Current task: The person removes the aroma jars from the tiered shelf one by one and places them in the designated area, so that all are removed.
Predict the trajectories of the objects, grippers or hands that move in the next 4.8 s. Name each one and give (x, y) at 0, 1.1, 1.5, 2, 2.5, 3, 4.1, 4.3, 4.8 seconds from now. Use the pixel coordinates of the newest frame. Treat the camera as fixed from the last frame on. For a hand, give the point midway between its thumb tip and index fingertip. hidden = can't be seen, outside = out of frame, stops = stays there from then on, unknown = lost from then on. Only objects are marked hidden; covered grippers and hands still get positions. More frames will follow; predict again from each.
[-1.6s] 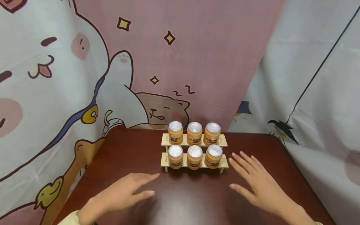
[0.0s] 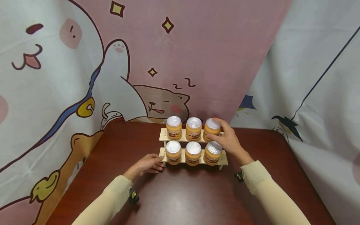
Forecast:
orange aroma jar with white top: (212, 129) (222, 124) (230, 124) (237, 126) (243, 128) (245, 133) (237, 143) (236, 145) (236, 146)
right hand: (214, 127) (225, 122) (233, 121) (240, 122) (246, 125) (248, 130) (240, 142) (239, 143) (239, 144)

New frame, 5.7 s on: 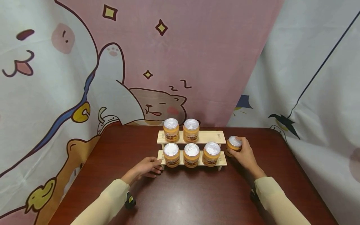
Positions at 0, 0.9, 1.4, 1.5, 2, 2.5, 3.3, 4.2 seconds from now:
right hand: (237, 144) (235, 134) (207, 122) (201, 125) (193, 129) (192, 130) (192, 129) (196, 127)

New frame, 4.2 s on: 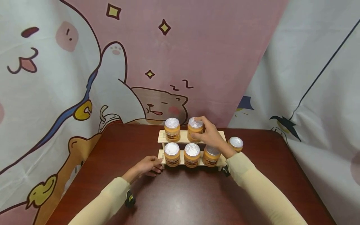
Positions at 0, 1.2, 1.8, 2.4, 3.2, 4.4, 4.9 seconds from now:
orange aroma jar with white top: (195, 128) (198, 126) (203, 123) (216, 121) (234, 118) (255, 127) (257, 134)
right hand: (196, 127) (199, 125) (205, 121) (218, 119) (237, 115) (259, 124) (262, 131)

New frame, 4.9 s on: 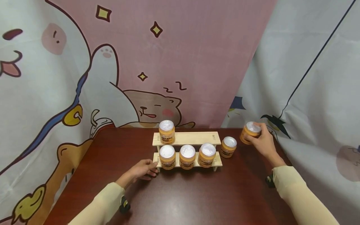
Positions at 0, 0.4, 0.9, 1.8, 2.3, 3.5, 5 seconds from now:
orange aroma jar with white top: (250, 133) (250, 141) (245, 144) (245, 146) stops
right hand: (255, 130) (254, 137) (249, 141) (250, 144) (250, 144) (213, 115) (168, 131)

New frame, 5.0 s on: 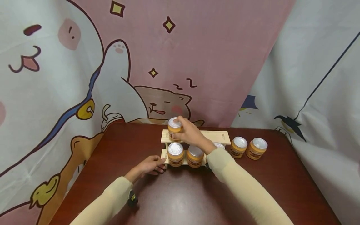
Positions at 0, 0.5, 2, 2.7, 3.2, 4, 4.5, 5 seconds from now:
orange aroma jar with white top: (175, 128) (176, 126) (195, 120) (211, 121) (224, 120) (240, 126) (252, 134) (252, 145)
right hand: (177, 129) (178, 127) (197, 118) (214, 118) (227, 116) (244, 122) (255, 132) (255, 143)

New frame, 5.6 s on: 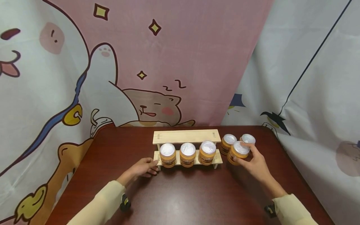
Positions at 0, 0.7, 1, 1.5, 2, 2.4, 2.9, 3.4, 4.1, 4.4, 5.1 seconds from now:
orange aroma jar with white top: (238, 153) (235, 158) (233, 160) stops
orange aroma jar with white top: (207, 153) (207, 153) (207, 153) (207, 153) (207, 153) (207, 153) (207, 153) (207, 153) (207, 152) (209, 147) (224, 141)
right hand: (242, 151) (238, 157) (237, 159) (236, 160) (236, 160) (234, 154) (214, 151) (207, 153) (207, 151) (210, 145) (225, 138)

